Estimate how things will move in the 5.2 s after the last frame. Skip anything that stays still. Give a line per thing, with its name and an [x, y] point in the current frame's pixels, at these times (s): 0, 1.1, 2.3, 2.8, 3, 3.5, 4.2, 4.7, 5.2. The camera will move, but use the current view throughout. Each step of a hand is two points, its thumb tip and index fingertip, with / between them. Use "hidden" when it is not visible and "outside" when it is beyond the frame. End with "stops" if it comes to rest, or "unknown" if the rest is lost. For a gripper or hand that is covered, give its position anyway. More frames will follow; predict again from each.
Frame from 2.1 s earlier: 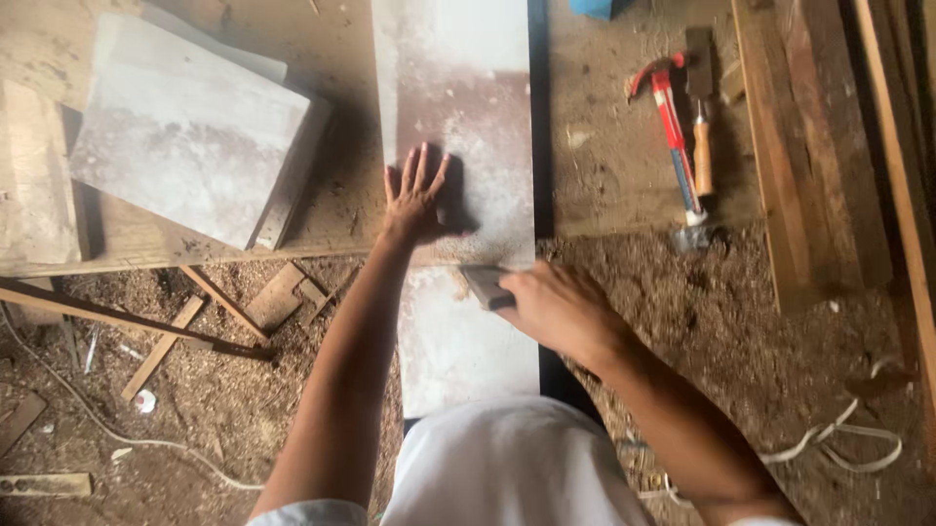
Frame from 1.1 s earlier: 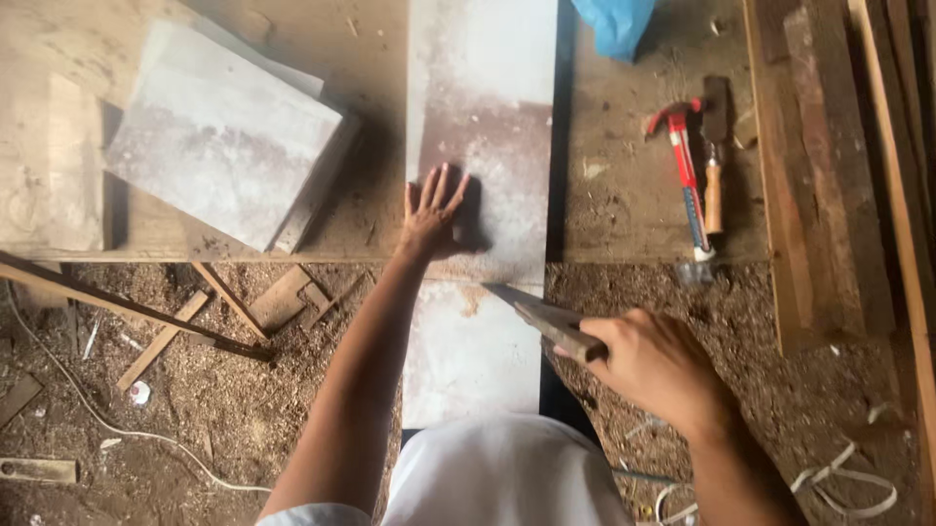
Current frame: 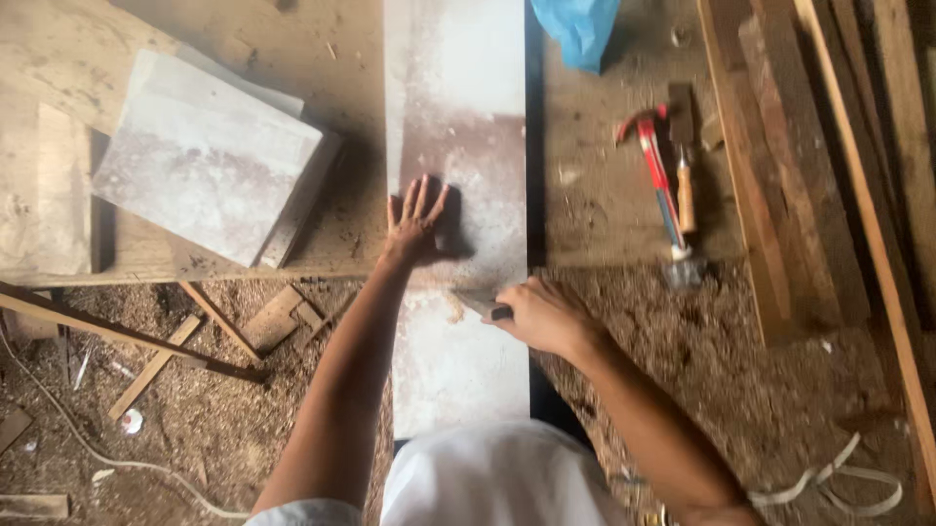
hand saw with wooden handle: [483, 305] [504, 298] [546, 289] [509, 285] [506, 285] [496, 294] [499, 294] [549, 295] [486, 293]
right hand: [492, 322]/[508, 325] [525, 316]/[531, 309] [589, 314]/[616, 320] [526, 308]/[550, 315] [522, 302]/[556, 311] [507, 317]/[533, 326] [509, 314]/[533, 327] [583, 319]/[613, 328] [494, 308]/[515, 314]

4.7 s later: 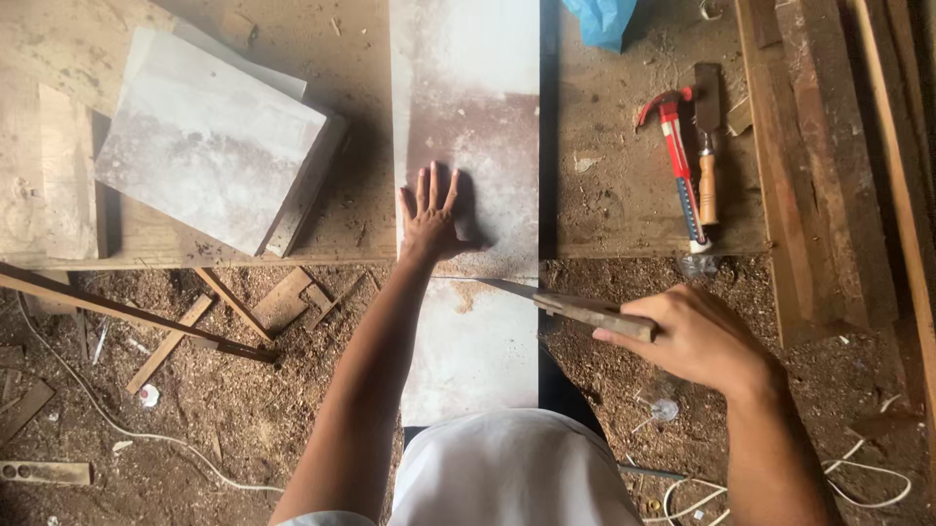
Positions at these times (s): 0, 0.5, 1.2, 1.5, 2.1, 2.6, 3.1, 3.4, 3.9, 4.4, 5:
hand saw with wooden handle: [567, 307] [501, 298] [502, 295] [584, 313] [514, 288] [528, 278] [526, 302] [510, 296] [524, 287] [505, 293] [506, 293]
long white and brown board: [468, 159] [468, 159] [468, 159] [468, 159] [468, 159] [484, 171] [480, 208] [467, 227] [488, 223] [468, 219] [470, 217]
left hand: [488, 255]/[453, 170] [487, 256]/[454, 169] [488, 256]/[454, 169] [487, 253]/[452, 167] [411, 242]/[365, 215] [438, 319]/[413, 313] [468, 338]/[419, 346] [482, 391]/[470, 407] [477, 376]/[471, 395] [482, 373]/[478, 389] [485, 375]/[482, 378]
right hand: [602, 335]/[632, 346] [509, 314]/[529, 321] [519, 318]/[540, 324] [630, 345]/[644, 349] [543, 310]/[565, 304] [551, 298]/[562, 287] [554, 317]/[557, 305] [540, 306]/[561, 304] [540, 290]/[569, 289] [513, 295]/[541, 297] [509, 299]/[535, 299]

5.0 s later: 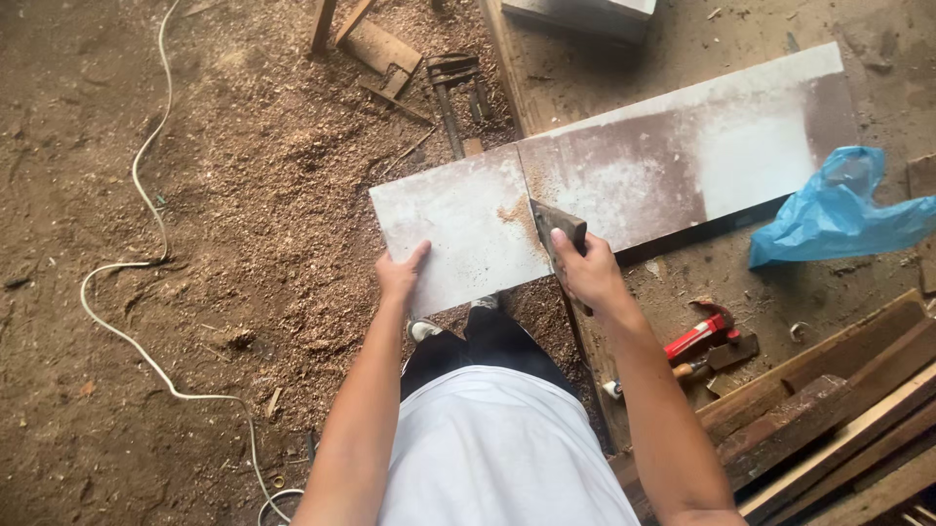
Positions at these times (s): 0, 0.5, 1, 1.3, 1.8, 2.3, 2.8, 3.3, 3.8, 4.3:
hand saw with wooden handle: [554, 228] [555, 222] [555, 224] [549, 221] [536, 181] [513, 145] [612, 148] [668, 240] [700, 248] [697, 250]
long white and brown board: [614, 175] [615, 163] [618, 166] [615, 156] [627, 158] [622, 145] [634, 143] [674, 160] [679, 169] [696, 155]
left hand: [426, 243]/[413, 244] [431, 252]/[417, 254] [479, 198]/[438, 159] [467, 222]/[433, 187] [480, 237]/[454, 200] [484, 239]/[448, 216] [507, 165]/[488, 150] [587, 192]/[564, 136] [586, 183]/[554, 175] [585, 176]/[577, 180]
right hand: [551, 232]/[554, 256] [556, 234]/[560, 254] [555, 236]/[554, 247] [543, 236]/[551, 252] [522, 191]/[531, 208] [507, 168]/[521, 180] [587, 231]/[592, 249] [617, 283]/[625, 287] [627, 306]/[639, 303] [621, 309]/[637, 302]

